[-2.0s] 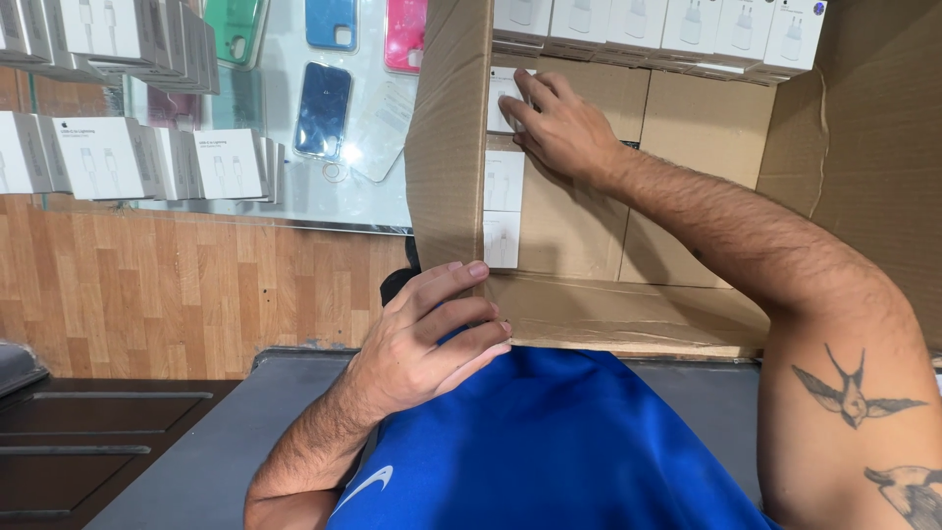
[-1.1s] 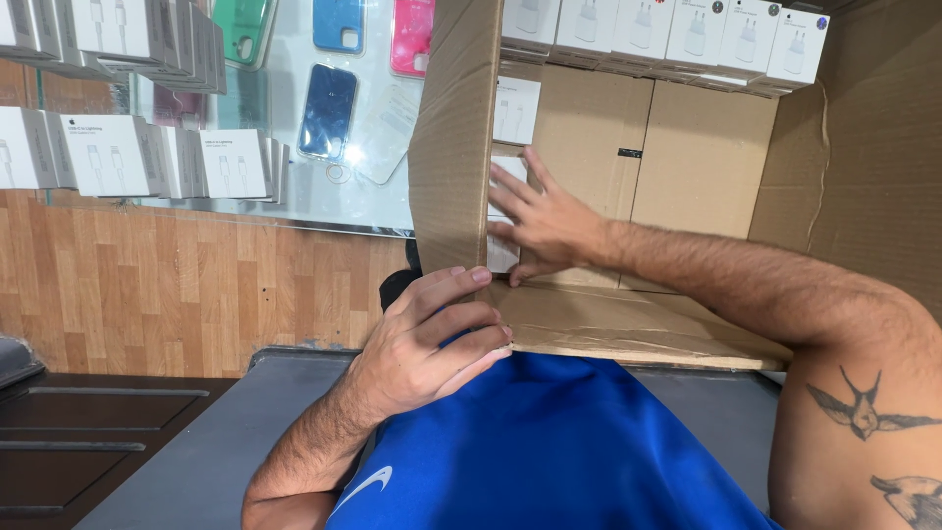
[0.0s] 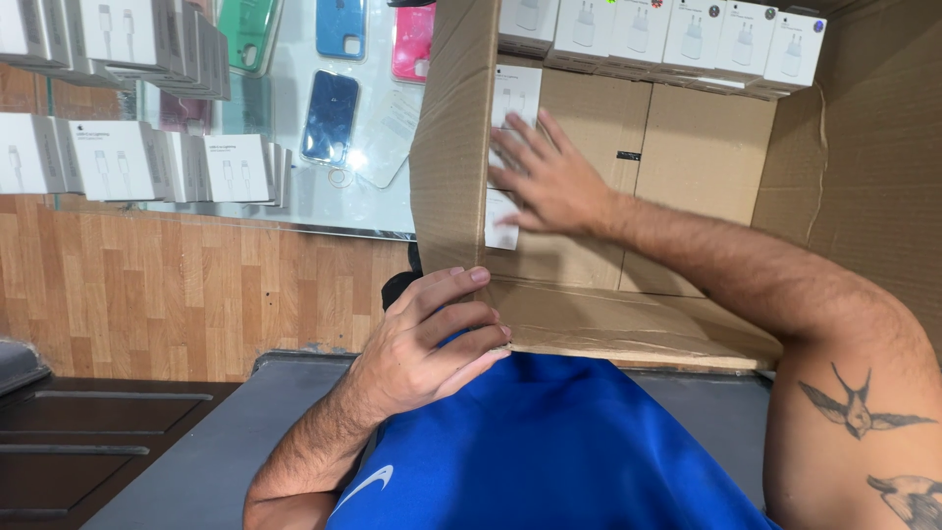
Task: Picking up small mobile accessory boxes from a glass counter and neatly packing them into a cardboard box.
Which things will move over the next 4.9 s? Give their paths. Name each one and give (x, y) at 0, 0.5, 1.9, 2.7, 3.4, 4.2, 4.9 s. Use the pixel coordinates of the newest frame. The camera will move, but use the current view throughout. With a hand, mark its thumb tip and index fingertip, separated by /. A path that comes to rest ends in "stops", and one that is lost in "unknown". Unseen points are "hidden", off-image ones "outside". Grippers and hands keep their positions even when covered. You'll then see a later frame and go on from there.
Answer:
white cable box: (237, 168) (237, 168) (237, 168) (237, 168) (237, 168) (241, 172) (566, 188)
left hand: (505, 350)/(506, 337) (502, 345)/(497, 334) (510, 345)/(498, 327) (510, 349)/(498, 327) (467, 367)/(446, 327) (279, 199)/(251, 204) (560, 280)/(514, 251)
right hand: (493, 224)/(484, 167) (489, 127)/(514, 59) (501, 217)/(496, 97) (499, 210)/(503, 100) (527, 155)/(543, 156) (603, 247)/(598, 201) (610, 185)/(625, 110)

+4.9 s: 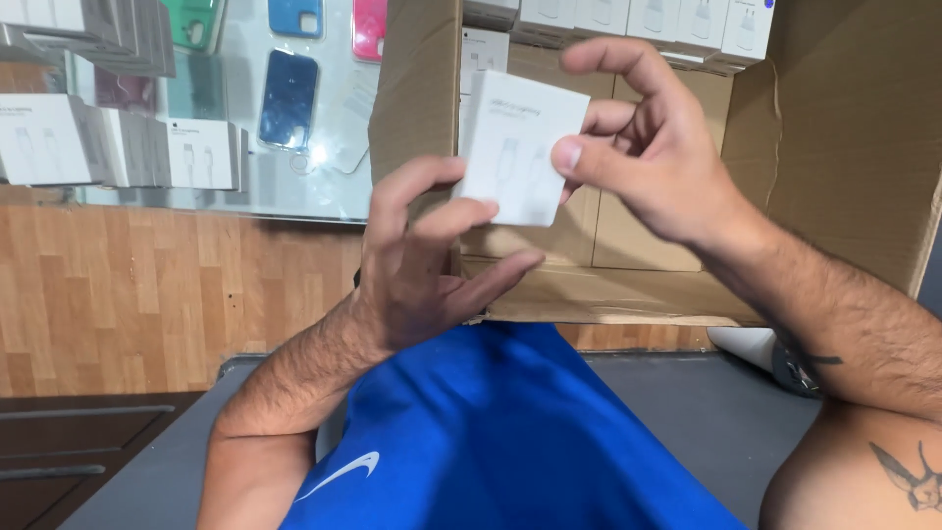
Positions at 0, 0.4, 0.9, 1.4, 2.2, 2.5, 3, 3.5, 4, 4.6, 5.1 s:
white cable box: (523, 150) (555, 141) (528, 110) (526, 85) (531, 75) stops
white cable box: (202, 155) (202, 155) (202, 155) (202, 155) (202, 155) (201, 159) (240, 135) (580, 58) (529, 155) (525, 141) (521, 137)
left hand: (521, 246)/(471, 214) (503, 365)/(491, 266) (506, 336)/(488, 266) (503, 337)/(483, 269) (348, 230)/(315, 200) (243, 188)/(198, 175) (288, 181)/(224, 180) (557, 308)/(518, 224) (554, 333)/(535, 289) (554, 330)/(532, 294) (552, 345)/(534, 299)
right hand: (566, 147)/(579, 71) (573, 136)/(568, 121) (532, 118)/(537, 77) (530, 122)/(526, 81) (531, 126)/(528, 83) (562, 154)/(555, 97) (557, 144)/(563, 115) (592, 101)/(618, 9) (543, 159)/(547, 126) (537, 141)/(550, 122) (543, 136)/(560, 115)

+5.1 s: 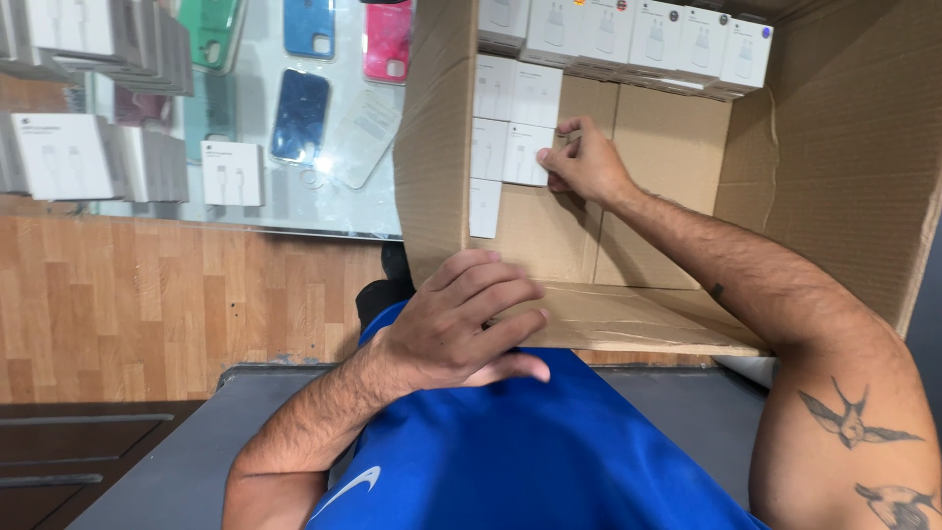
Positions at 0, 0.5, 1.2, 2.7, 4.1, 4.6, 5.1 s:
white cable box: (231, 174) (231, 174) (383, 143) (520, 211) stops
white cable box: (63, 156) (63, 156) (63, 156) (63, 156) (77, 159) (69, 151) (506, 143)
left hand: (556, 359)/(539, 314) (290, 201)/(236, 178) (390, 205)/(312, 179) (543, 349)/(524, 282) (125, 195)/(52, 190) (117, 183)/(42, 183) (484, 217)/(426, 170)
right hand: (548, 154)/(565, 134) (597, 108)/(609, 93) (550, 193)/(562, 153) (522, 248)/(518, 206) (615, 235)/(606, 158) (601, 231)/(590, 167) (582, 244)/(601, 157)

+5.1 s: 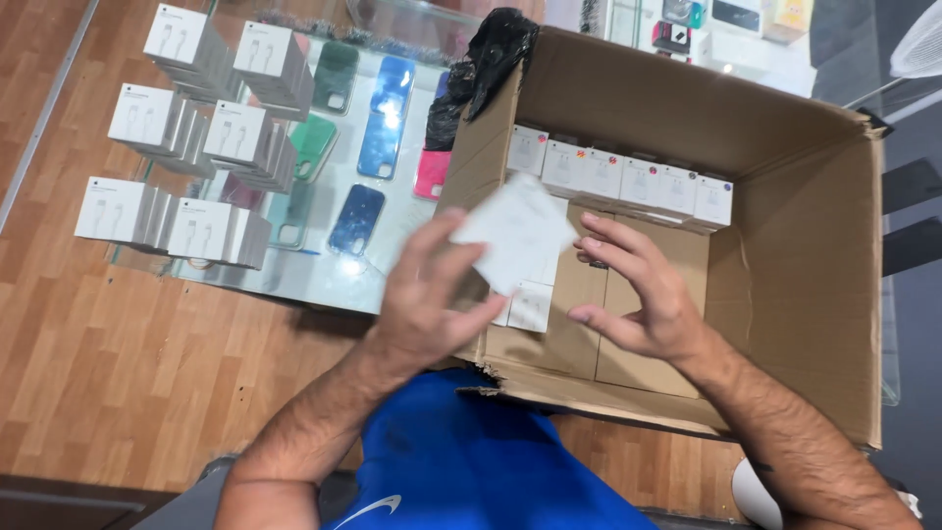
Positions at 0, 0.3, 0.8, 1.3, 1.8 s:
white cable box: (515, 234) (576, 257) (600, 217) (585, 235) (585, 231)
left hand: (496, 280)/(461, 240) (586, 308)/(591, 272) (560, 403)/(561, 337) (553, 396)/(546, 341) (552, 398)/(544, 344)
right hand: (568, 308)/(579, 244) (580, 318)/(608, 221) (589, 249)/(614, 186) (584, 268)/(585, 218) (587, 259)/(584, 216)

